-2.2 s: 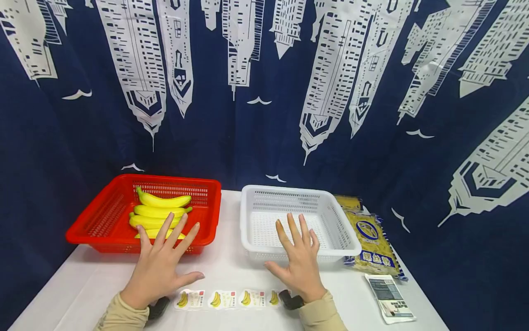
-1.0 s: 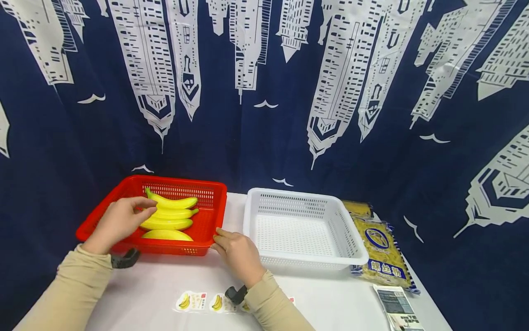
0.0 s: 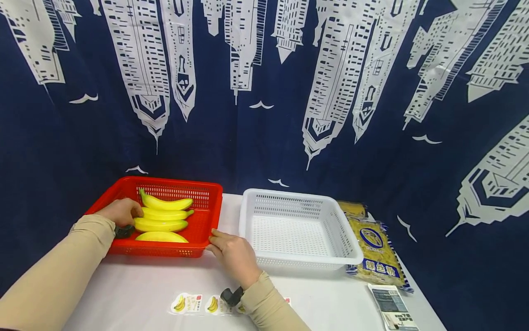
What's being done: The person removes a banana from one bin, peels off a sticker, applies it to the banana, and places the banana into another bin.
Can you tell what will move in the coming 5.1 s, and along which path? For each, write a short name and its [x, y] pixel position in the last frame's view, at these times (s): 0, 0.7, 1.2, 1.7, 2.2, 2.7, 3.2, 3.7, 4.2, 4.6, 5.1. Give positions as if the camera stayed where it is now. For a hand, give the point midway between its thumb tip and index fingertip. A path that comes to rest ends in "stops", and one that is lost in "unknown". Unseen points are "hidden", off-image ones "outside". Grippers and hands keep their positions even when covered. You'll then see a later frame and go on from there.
yellow banana: [160, 225] [164, 225] [166, 225] [166, 224] [161, 223] [157, 220] [161, 221] [181, 235] [200, 257] [221, 292] [221, 318]
left hand: [142, 222] [148, 228] [148, 228] [149, 228] [146, 225] [143, 221] [147, 221] [162, 234] [183, 261] [205, 296] [206, 317]

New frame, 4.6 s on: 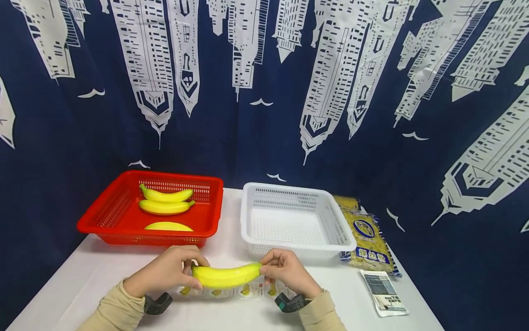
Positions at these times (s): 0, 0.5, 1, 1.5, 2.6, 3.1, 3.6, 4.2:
yellow banana: [226, 276] [227, 299] [225, 306] stops
banana label sticker: [192, 291] [194, 283] [197, 275] [199, 268] [218, 270] [225, 260] [224, 272] [224, 270]
strip of banana stickers: [237, 291] [237, 291] [237, 282] [238, 276] [247, 274] stops
left hand: [211, 280] [212, 300] [213, 283] [205, 267] [223, 266] [227, 269] [230, 275] [228, 273]
right hand: [265, 270] [267, 291] [266, 282] [265, 278] [236, 273] [238, 271] [229, 276] [231, 276]

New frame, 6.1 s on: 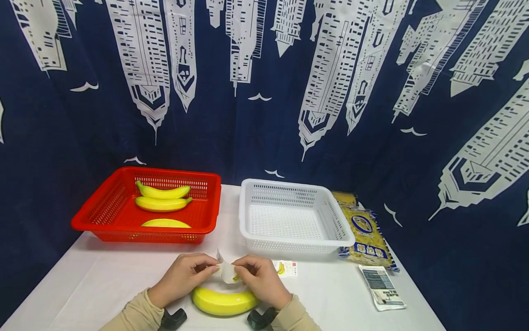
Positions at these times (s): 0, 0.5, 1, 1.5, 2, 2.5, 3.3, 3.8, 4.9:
left hand: [225, 269] [225, 269] [223, 268] [222, 267] [219, 265] [218, 264] [217, 262] [214, 260] [210, 255]
right hand: [238, 268] [240, 267] [243, 265] [244, 264] [246, 263] stops

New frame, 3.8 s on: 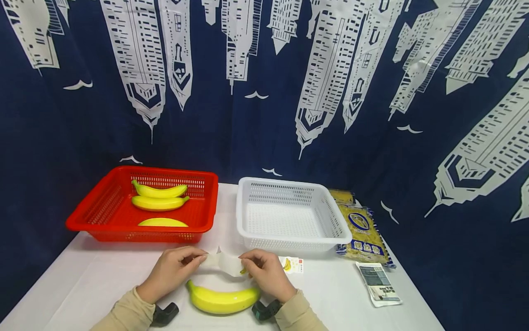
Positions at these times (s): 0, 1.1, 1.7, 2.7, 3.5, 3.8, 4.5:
yellow banana: [223, 301] [223, 301] [223, 301] [223, 301] [223, 301] [224, 301] [222, 289]
banana label sticker: [212, 260] [209, 256] [206, 251] [218, 265] [231, 266] [240, 260] [228, 269]
strip of banana stickers: [253, 268] [253, 267] [264, 265] stops
left hand: [211, 259] [207, 254] [204, 251] [217, 264] [221, 273] [223, 284] [222, 271]
right hand: [245, 261] [246, 260] [250, 259] [238, 261] [244, 258] [250, 249] [240, 263]

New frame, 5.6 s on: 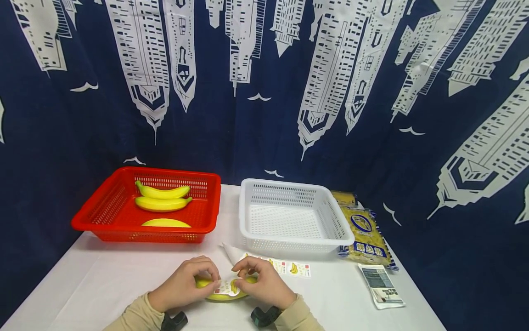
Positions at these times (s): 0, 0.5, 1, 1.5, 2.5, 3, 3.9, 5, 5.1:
yellow banana: [225, 290] [225, 290] [225, 290] [225, 290] [226, 288] [226, 287] [228, 288] [241, 291] [247, 292]
banana label sticker: [226, 287] [227, 286] [227, 286] [228, 286] [227, 284] [228, 283] [230, 281] [241, 288] [249, 289]
left hand: [224, 284] [223, 284] [231, 281] [229, 281] [231, 283] [230, 284] [234, 281] [229, 265] [231, 255]
right hand: [239, 277] [238, 278] [232, 281] [235, 279] [237, 283] [237, 283] [240, 282] [260, 290] [266, 292]

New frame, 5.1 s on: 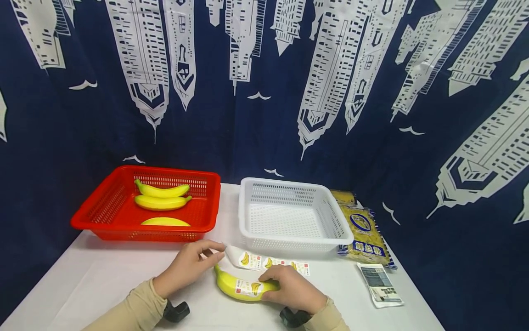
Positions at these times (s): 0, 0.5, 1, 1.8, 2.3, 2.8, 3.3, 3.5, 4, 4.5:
yellow banana: [246, 291] [272, 290] [285, 263] [272, 211] [268, 214] [267, 208] stops
banana label sticker: [249, 288] [275, 290] [291, 263] [275, 209] [271, 213] [272, 208] stops
left hand: [231, 254] [248, 228] stops
right hand: [266, 290] [290, 293] [305, 268] [291, 213] [285, 216] [290, 212] [290, 210] [290, 209] [281, 192] [275, 195]

